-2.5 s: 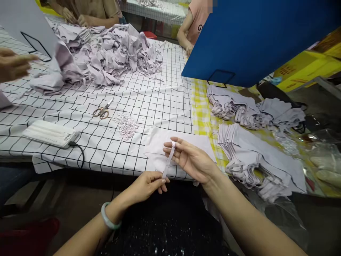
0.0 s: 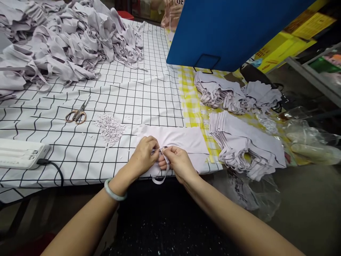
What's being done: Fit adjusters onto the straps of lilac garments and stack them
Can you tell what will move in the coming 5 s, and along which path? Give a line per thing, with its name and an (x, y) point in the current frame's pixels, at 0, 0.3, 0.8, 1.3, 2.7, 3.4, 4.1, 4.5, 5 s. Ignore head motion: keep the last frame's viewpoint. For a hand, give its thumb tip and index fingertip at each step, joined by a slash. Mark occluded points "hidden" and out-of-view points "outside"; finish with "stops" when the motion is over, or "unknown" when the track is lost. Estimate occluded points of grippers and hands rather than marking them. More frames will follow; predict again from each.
lilac garment with straps: (172, 144) (172, 144) (171, 146) (172, 147) (170, 145) (299, 169) (249, 132) (249, 135) (247, 135)
left hand: (157, 149)/(158, 152) (157, 149)/(158, 152) (156, 151)/(159, 153) (158, 148)/(162, 136) (142, 132)/(143, 129) (273, 148)/(249, 135) (233, 113)/(232, 106) (244, 125)/(243, 116) (214, 130)/(209, 112)
right hand: (161, 150)/(164, 154) (160, 151)/(163, 154) (162, 156)/(163, 163) (184, 180)/(181, 175) (196, 134)/(199, 136) outside (290, 137)/(284, 138) (273, 134)/(269, 127) (258, 129)/(260, 119)

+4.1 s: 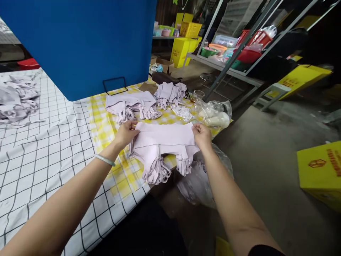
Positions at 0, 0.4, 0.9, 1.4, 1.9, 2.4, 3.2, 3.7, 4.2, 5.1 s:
lilac garment with straps: (164, 138) (167, 139) (165, 146) stops
small bunch of lilac garments: hidden hidden hidden hidden hidden hidden hidden hidden (9, 115) outside
left hand: (139, 132)/(137, 125) (153, 138)/(153, 127) (119, 164)/(111, 147) (95, 185)/(98, 175) (154, 178)/(154, 183) (144, 175)/(144, 172) (115, 156)/(111, 142) (4, 181)/(16, 174) unknown
right hand: (191, 127)/(191, 128) (180, 130)/(179, 124) (167, 133)/(168, 122) (124, 173)/(113, 170) (148, 136)/(146, 129) (156, 130)/(152, 121) unknown

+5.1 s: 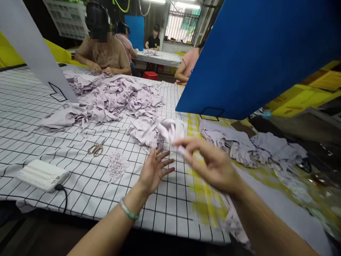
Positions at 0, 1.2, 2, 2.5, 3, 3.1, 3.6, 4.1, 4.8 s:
lilac garment with straps: (170, 132) (157, 207) (164, 196) (165, 192) (169, 206) (166, 201) (170, 197) (169, 186) (182, 203)
left hand: (159, 150)/(168, 150) (124, 204)/(134, 198) (167, 217)/(170, 212) (190, 207)/(194, 203) (136, 184)/(139, 171) (132, 188)/(132, 175) (156, 181)/(153, 182) (143, 172)/(149, 172) (132, 187)/(127, 185)
right hand: (183, 157)/(182, 161) (184, 208)/(181, 204) (191, 217)/(188, 218) (201, 211)/(200, 201) (208, 203)/(204, 191) (206, 187)/(205, 180) (192, 180)/(193, 183) (197, 181)/(197, 179) (227, 202)/(234, 195)

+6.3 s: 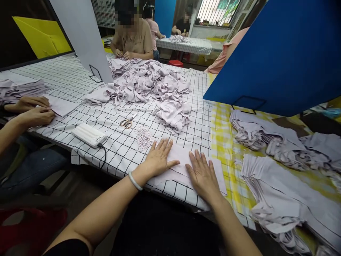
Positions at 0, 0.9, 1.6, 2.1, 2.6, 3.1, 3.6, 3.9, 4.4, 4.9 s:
lilac garment with straps: (182, 165) (184, 165) (187, 167) (188, 167) (188, 165) (190, 167) (185, 165) (186, 164) stops
left hand: (180, 163)/(174, 142) (204, 204)/(214, 203) (212, 212)/(216, 207) (248, 223)/(253, 226) (226, 227)/(231, 227) (224, 219)/(219, 221) (192, 176)/(198, 179) (194, 177)/(198, 179) (196, 174)/(198, 177) (197, 173)/(198, 176)
right hand: (185, 165)/(188, 151) (209, 222)/(203, 222) outside (268, 209)/(257, 202) (253, 199)/(242, 200) (220, 217)/(220, 236) (207, 185)/(203, 190) (203, 178)/(199, 182) (201, 176)/(198, 182) (202, 174)/(201, 179)

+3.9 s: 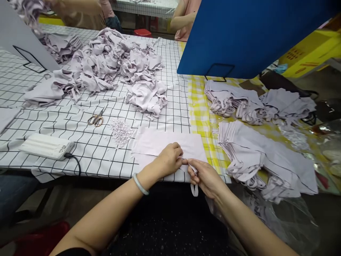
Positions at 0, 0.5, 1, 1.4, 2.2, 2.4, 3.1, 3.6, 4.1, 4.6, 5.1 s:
lilac garment with straps: (169, 148) (168, 147) (168, 147) (168, 148) (171, 153) (168, 159) (165, 162) (164, 159) (162, 153) (155, 158) (157, 161)
left hand: (179, 157)/(182, 159) (180, 154)/(182, 157) (181, 153)/(182, 157) (179, 153)/(182, 157) (179, 147)/(183, 137) (139, 186)/(133, 192) (133, 201)/(140, 203) (146, 185)/(151, 192) (146, 181)/(152, 188) (128, 167)/(134, 169) (132, 185)/(132, 187)
right hand: (186, 158)/(183, 162) (184, 156)/(183, 162) (185, 154)/(185, 158) (181, 156)/(182, 162) (209, 197)/(213, 185) (172, 189)/(161, 179) (143, 201)/(134, 202) (141, 169)/(142, 168) (144, 138)/(146, 140) (129, 173)/(129, 186) (128, 183)/(137, 201)

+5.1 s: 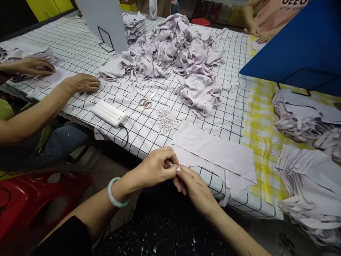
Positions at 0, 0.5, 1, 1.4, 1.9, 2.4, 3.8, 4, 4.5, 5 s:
lilac garment with straps: (213, 155) (212, 153) (212, 152) (210, 147) (210, 147) (210, 146) (208, 149) (222, 147) outside outside
left hand: (176, 167)/(176, 169) (177, 167)/(177, 170) (190, 152)/(198, 153) (191, 145)/(194, 148) (192, 145)/(194, 147) (192, 145)/(194, 148) (182, 124)/(185, 123) (191, 122)/(191, 121) outside (332, 152)/(339, 141)
right hand: (174, 164)/(178, 184) (178, 166)/(178, 180) (204, 156)/(202, 163) (200, 150)/(200, 153) (200, 146)/(200, 149) (198, 144)/(199, 150) (241, 149)/(249, 154) (277, 157)/(280, 160) unknown

